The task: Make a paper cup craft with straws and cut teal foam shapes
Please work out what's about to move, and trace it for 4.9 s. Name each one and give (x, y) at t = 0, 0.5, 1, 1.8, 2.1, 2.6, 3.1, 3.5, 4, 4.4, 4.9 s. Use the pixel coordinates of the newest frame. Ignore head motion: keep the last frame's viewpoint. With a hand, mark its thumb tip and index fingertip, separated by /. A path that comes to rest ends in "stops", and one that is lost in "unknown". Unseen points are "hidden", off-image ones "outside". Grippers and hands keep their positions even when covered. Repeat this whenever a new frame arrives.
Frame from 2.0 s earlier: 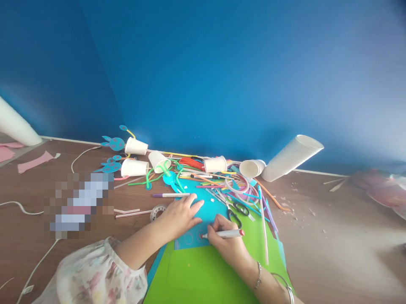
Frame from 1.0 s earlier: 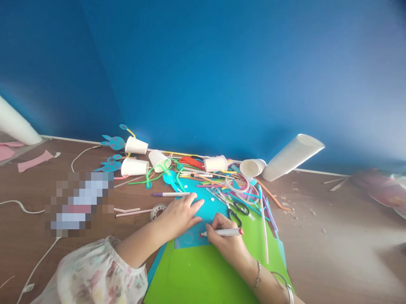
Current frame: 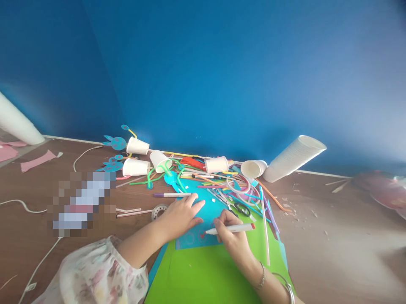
white marker with red cap: (230, 229) (213, 236) stops
right hand: (212, 219)/(220, 230) (197, 230)/(207, 238) (195, 232)/(205, 239) (198, 230)/(207, 238) (198, 230)/(207, 238) (199, 232)/(208, 240) (199, 230)/(208, 238) (198, 231)/(207, 239) (197, 232)/(207, 240) stops

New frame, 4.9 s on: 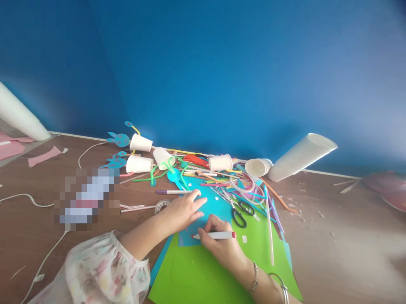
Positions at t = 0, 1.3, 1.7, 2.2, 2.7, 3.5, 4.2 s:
white marker with red cap: (214, 236) (214, 235) (216, 236) (238, 213) (229, 212) (189, 171) (185, 180)
black-handled scissors: (239, 210) (239, 210) (239, 210) (239, 210) (239, 212) (239, 213) (249, 212)
left hand: (201, 212)/(207, 201) (201, 213)/(207, 201) (201, 212)/(207, 201) (206, 198)/(210, 189) (200, 184)/(219, 183) (188, 179)/(188, 171) (187, 196)/(188, 190)
right hand: (197, 229)/(207, 238) (198, 229)/(208, 237) (197, 231)/(210, 238) (230, 198)/(237, 218) (222, 202)/(225, 213) (241, 211)/(235, 205) (249, 217)/(246, 210)

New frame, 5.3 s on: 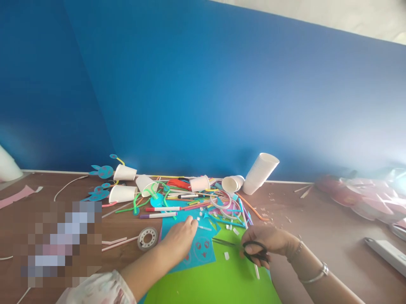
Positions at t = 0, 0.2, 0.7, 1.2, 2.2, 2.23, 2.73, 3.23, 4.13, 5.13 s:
black-handled scissors: (244, 248) (244, 249) (245, 250) (232, 248) (223, 232) (223, 232) (219, 228) (217, 228) (221, 236) (209, 223)
teal foam sheet: (189, 236) (189, 236) (187, 235) (188, 235) (187, 235) (187, 235) (186, 237) (178, 232) (193, 201) (191, 198)
left hand: (186, 234)/(194, 231) (199, 240)/(198, 234) (202, 265)/(199, 256) (197, 260)/(200, 256) (197, 263)/(201, 256) (197, 263)/(201, 256) (200, 265)/(201, 262) (208, 281)/(207, 292) (186, 224)/(188, 214) (186, 218)/(191, 205)
right hand: (245, 250)/(248, 261) (244, 251)/(243, 263) (242, 247)/(243, 261) (229, 240)/(231, 257) (226, 233)/(223, 240) (227, 233)/(224, 239) (223, 227)/(219, 232) (222, 225)/(216, 234) (229, 235)/(215, 240) (215, 229)/(202, 225)

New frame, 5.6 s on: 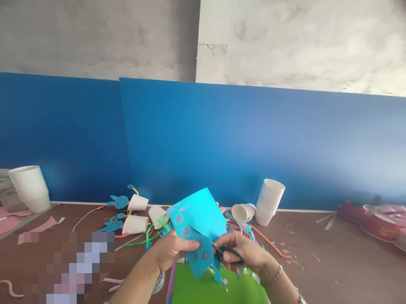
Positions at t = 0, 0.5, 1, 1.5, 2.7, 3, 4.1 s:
black-handled scissors: (220, 250) (225, 247) (227, 246) (229, 250) (207, 231) (207, 233) (208, 238)
teal foam sheet: (199, 225) (198, 219) (201, 222) (203, 223) (207, 218) (207, 219) (211, 203)
left hand: (203, 244)/(207, 233) (195, 221)/(198, 217) (194, 222)/(193, 219) (192, 220)/(190, 216) (206, 231)/(203, 231) (194, 220)/(191, 223) (199, 226)/(193, 232)
right hand: (224, 257)/(212, 256) (224, 254)/(215, 253) (227, 244)/(223, 257) (221, 256)/(218, 258) (215, 253)/(211, 234) (216, 256)/(211, 234) (196, 243)/(196, 245)

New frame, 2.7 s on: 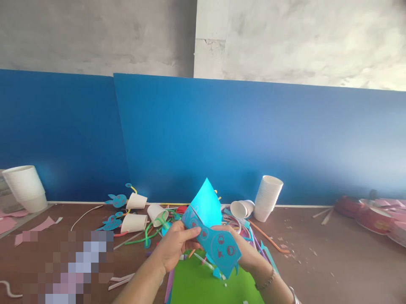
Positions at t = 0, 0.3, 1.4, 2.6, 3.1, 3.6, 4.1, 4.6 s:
black-handled scissors: (206, 228) (206, 229) (207, 235) hidden (216, 232) (205, 230) (213, 253) (212, 239)
teal foam sheet: (206, 215) (206, 216) (210, 200) (226, 208) (226, 206) (215, 220) (194, 215) (193, 233)
left hand: (205, 228)/(202, 228) (193, 218)/(190, 221) (198, 223)/(192, 229) (191, 225)/(186, 225) (192, 225)/(189, 226) (187, 217)/(191, 213) (175, 205)/(175, 204) (182, 208)/(180, 212)
right hand: (214, 249)/(210, 231) (215, 252)/(210, 231) (195, 240)/(195, 242) unknown

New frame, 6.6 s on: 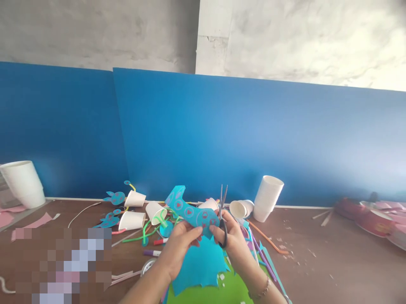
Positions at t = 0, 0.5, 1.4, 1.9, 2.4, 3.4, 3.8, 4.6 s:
black-handled scissors: (221, 217) (199, 238) (200, 239) stops
teal foam cutout with red drawings: (192, 213) (175, 219) (177, 229) (177, 232) (177, 231) (180, 227) stops
left hand: (204, 226)/(202, 224) (193, 219)/(193, 226) (194, 226)/(196, 231) (198, 229)/(196, 231) (198, 228)/(196, 234) (200, 228)/(197, 240) (198, 228)/(196, 238) (199, 225)/(199, 242)
right hand: (208, 224)/(213, 217) (191, 242)/(191, 242) (192, 240)/(193, 244) (193, 239)/(193, 244) (193, 238)/(194, 245) stops

